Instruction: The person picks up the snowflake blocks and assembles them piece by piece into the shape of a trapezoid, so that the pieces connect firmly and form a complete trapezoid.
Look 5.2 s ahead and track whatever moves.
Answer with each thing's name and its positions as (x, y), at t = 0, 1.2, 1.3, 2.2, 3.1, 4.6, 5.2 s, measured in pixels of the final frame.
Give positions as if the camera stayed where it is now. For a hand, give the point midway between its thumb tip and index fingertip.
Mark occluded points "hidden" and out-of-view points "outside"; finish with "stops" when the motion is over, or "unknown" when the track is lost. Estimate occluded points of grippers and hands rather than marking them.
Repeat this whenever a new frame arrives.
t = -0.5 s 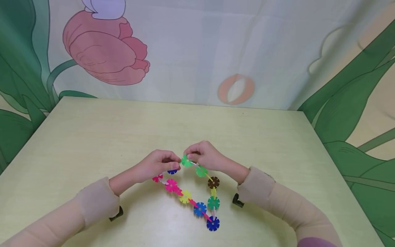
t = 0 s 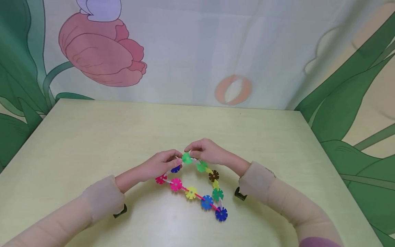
multicolored snowflake block assembly: (191, 193) (190, 192) (189, 194) (192, 192) (192, 191) (196, 189) (198, 184)
left hand: (185, 158) (168, 171) (168, 173) (170, 170) (170, 172) (163, 180) (165, 174)
right hand: (189, 151) (210, 176) (210, 176) (212, 173) (190, 178) (172, 171) (172, 168)

